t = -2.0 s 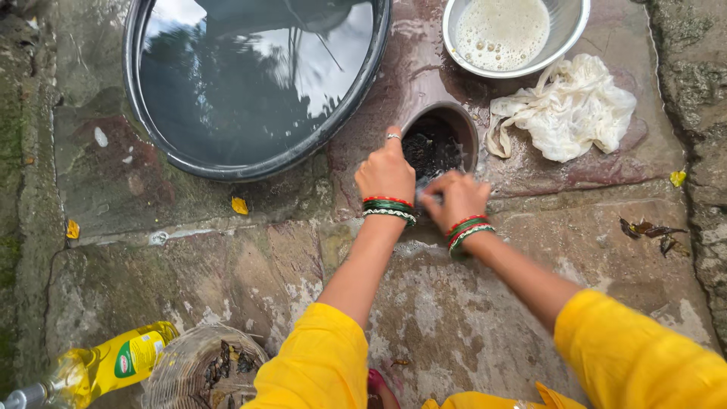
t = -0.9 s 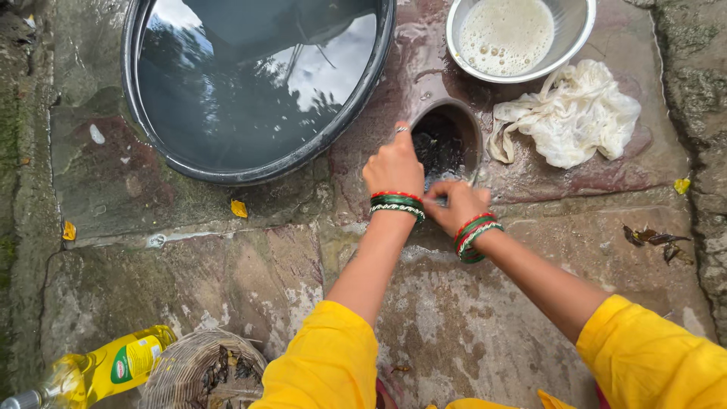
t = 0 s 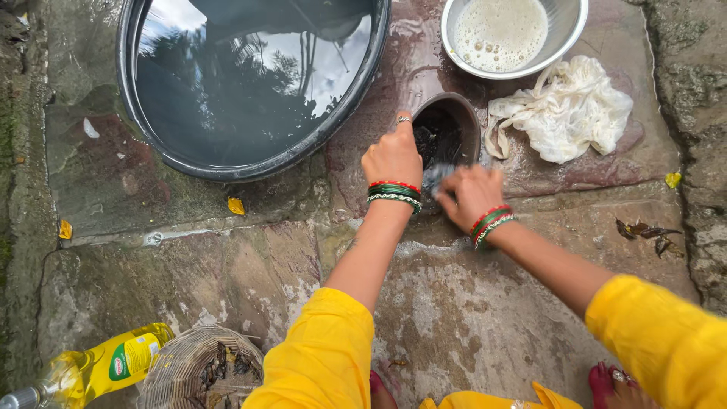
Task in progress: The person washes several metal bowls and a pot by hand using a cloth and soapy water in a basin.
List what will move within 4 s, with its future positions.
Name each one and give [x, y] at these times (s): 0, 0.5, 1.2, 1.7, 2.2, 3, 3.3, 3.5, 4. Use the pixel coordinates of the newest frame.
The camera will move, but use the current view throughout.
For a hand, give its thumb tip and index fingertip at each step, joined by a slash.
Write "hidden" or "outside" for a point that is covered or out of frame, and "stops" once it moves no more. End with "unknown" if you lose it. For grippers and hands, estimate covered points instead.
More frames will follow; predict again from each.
steel wool scrubber: [438, 178] [433, 180] [443, 173] [432, 190] [442, 183] [459, 158] [439, 178] [449, 167] [453, 168]
right hand: [445, 196]/[448, 194] [433, 198]/[434, 195] [415, 187]/[411, 179] [414, 197]/[417, 193] [418, 202]/[413, 192] [467, 195]/[446, 174] [423, 206]/[414, 191] [460, 210]/[446, 179] [453, 213]/[441, 173]

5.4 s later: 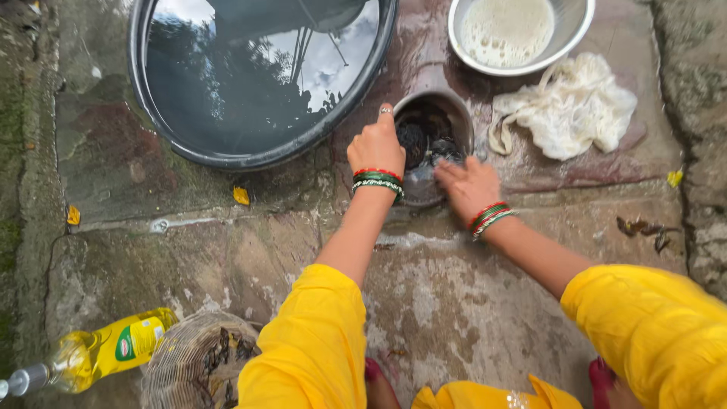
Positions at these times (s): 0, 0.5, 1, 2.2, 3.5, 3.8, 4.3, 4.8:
steel wool scrubber: [446, 153] [445, 167] [438, 152] [430, 165] [416, 182] [438, 162] [431, 167] [424, 172]
left hand: [389, 143]/[385, 110] [387, 133]/[389, 107] [389, 122]/[391, 110] [387, 130]/[387, 107] [391, 151]/[381, 122] [390, 132]/[391, 123] [385, 128]/[384, 113] [386, 128]/[384, 114]
right hand: [449, 186]/[435, 170] [455, 185]/[438, 172] [446, 180]/[432, 163] [434, 193]/[418, 168] [406, 212]/[405, 179] [438, 192]/[430, 163] [417, 196]/[413, 176] [410, 197]/[403, 185]

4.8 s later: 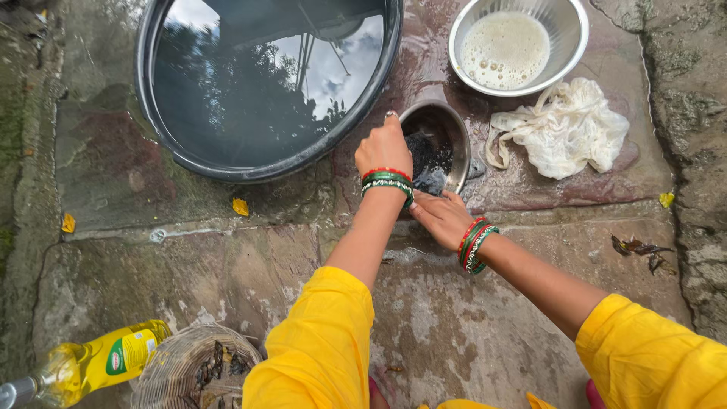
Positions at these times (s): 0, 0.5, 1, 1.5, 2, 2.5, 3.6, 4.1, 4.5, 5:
steel wool scrubber: [429, 184] [441, 165] [462, 162] [436, 169] [429, 176] [436, 160] [431, 175] [424, 183] [448, 159] [448, 158]
left hand: [392, 140]/[391, 127] [389, 135]/[390, 131] [388, 132]/[390, 128] [390, 132]/[392, 130] [388, 131]/[389, 128] [389, 135]/[391, 131] [392, 142]/[387, 125] [390, 160]/[380, 133] [394, 148]/[392, 132] [396, 132]/[397, 131]
right hand: [415, 209]/[408, 197] [439, 199]/[427, 175] [451, 159]/[467, 142] [452, 172]/[431, 155] [436, 192]/[430, 169] [446, 173]/[432, 163] [416, 212]/[411, 186] [415, 228]/[413, 184] [457, 180]/[441, 166] [454, 177]/[445, 169]

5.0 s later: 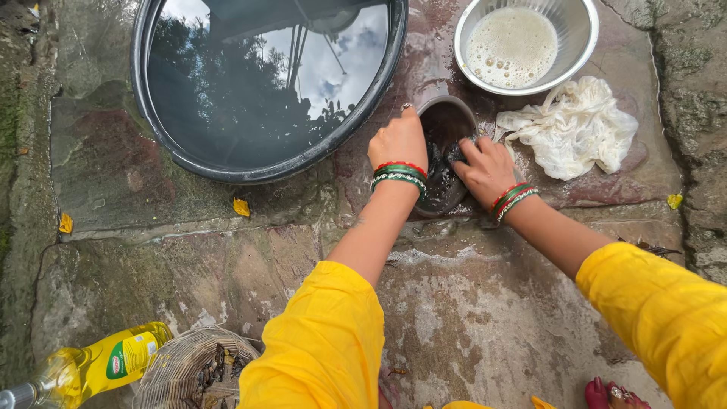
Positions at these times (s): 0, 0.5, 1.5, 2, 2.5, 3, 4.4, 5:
small steel pot with blackened interior: [443, 155] [447, 157] [449, 150] [455, 145] [455, 149] [452, 147] [452, 148] [439, 150]
steel wool scrubber: [458, 155] [465, 149] [460, 162] [443, 184] [457, 160] [450, 145] [446, 162] [445, 157]
left hand: [405, 126]/[407, 126] [408, 126]/[409, 126] [414, 114]/[414, 116] [416, 115]/[416, 115] [413, 118]/[413, 117] [414, 112]/[414, 114] [412, 118]/[411, 114] [414, 186]/[384, 168]
right hand: [464, 174]/[455, 166] [471, 170]/[466, 166] [473, 179]/[456, 170] [445, 199]/[438, 189] [460, 178]/[448, 163] [456, 160]/[449, 155] [451, 178]/[448, 168] [448, 171]/[444, 166]

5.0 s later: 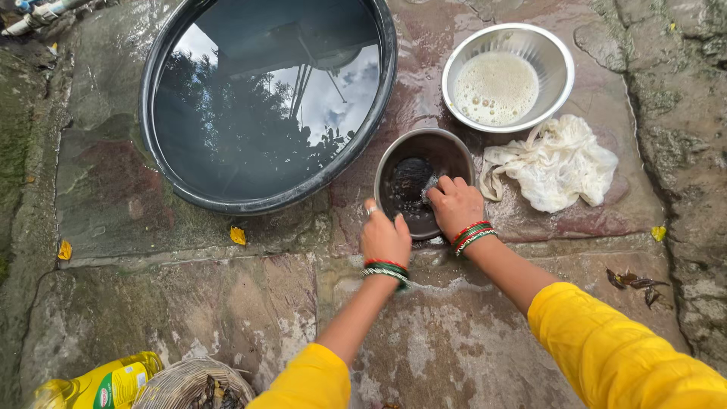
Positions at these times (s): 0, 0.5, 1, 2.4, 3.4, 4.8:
small steel pot with blackened interior: [425, 183] [433, 191] [433, 175] [440, 192] [435, 184] [435, 198]
steel wool scrubber: [432, 189] [443, 192] [424, 210] [434, 212] [437, 191] [431, 207]
left hand: [402, 217]/[373, 200] [395, 168]/[394, 159] [392, 166]/[388, 149] [402, 178]/[398, 166] [400, 150]/[395, 158] [397, 164]/[391, 169]
right hand: [435, 202]/[431, 198] [451, 200]/[448, 196] [413, 213]/[413, 203] [446, 231]/[435, 216] [430, 209]/[435, 192] [427, 212]/[435, 206]

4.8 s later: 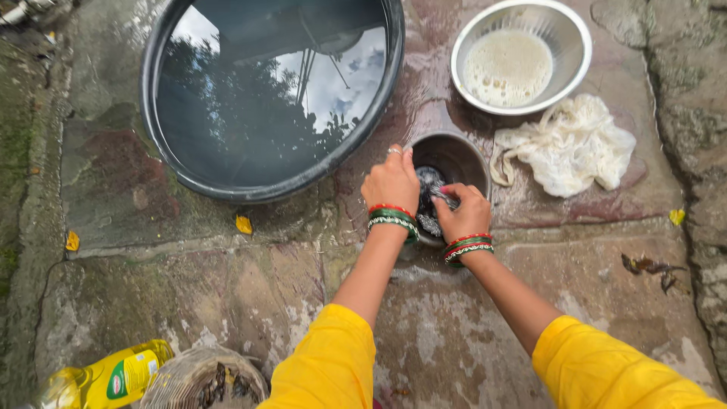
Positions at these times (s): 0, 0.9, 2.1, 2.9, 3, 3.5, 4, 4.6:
small steel pot with blackened interior: [445, 185] [430, 193] [438, 163] [439, 186] [437, 188] [441, 187] [440, 187] [446, 184]
steel wool scrubber: [441, 194] [413, 198] [411, 164] [419, 186] [419, 191] [415, 191] [426, 190] [433, 187]
left hand: [407, 151]/[399, 156] [392, 185]/[377, 188] [413, 198]/[404, 204] [391, 182]/[382, 177] [390, 185]/[382, 182] [395, 183]/[385, 179] [395, 184]/[383, 177] [398, 179]/[387, 176]
right hand: [436, 200]/[444, 194] [424, 196]/[419, 192] [417, 176]/[412, 171] [430, 174]/[425, 170] [427, 187]/[423, 182] [424, 193]/[420, 191] [438, 198]/[433, 195] [447, 194]/[441, 191]

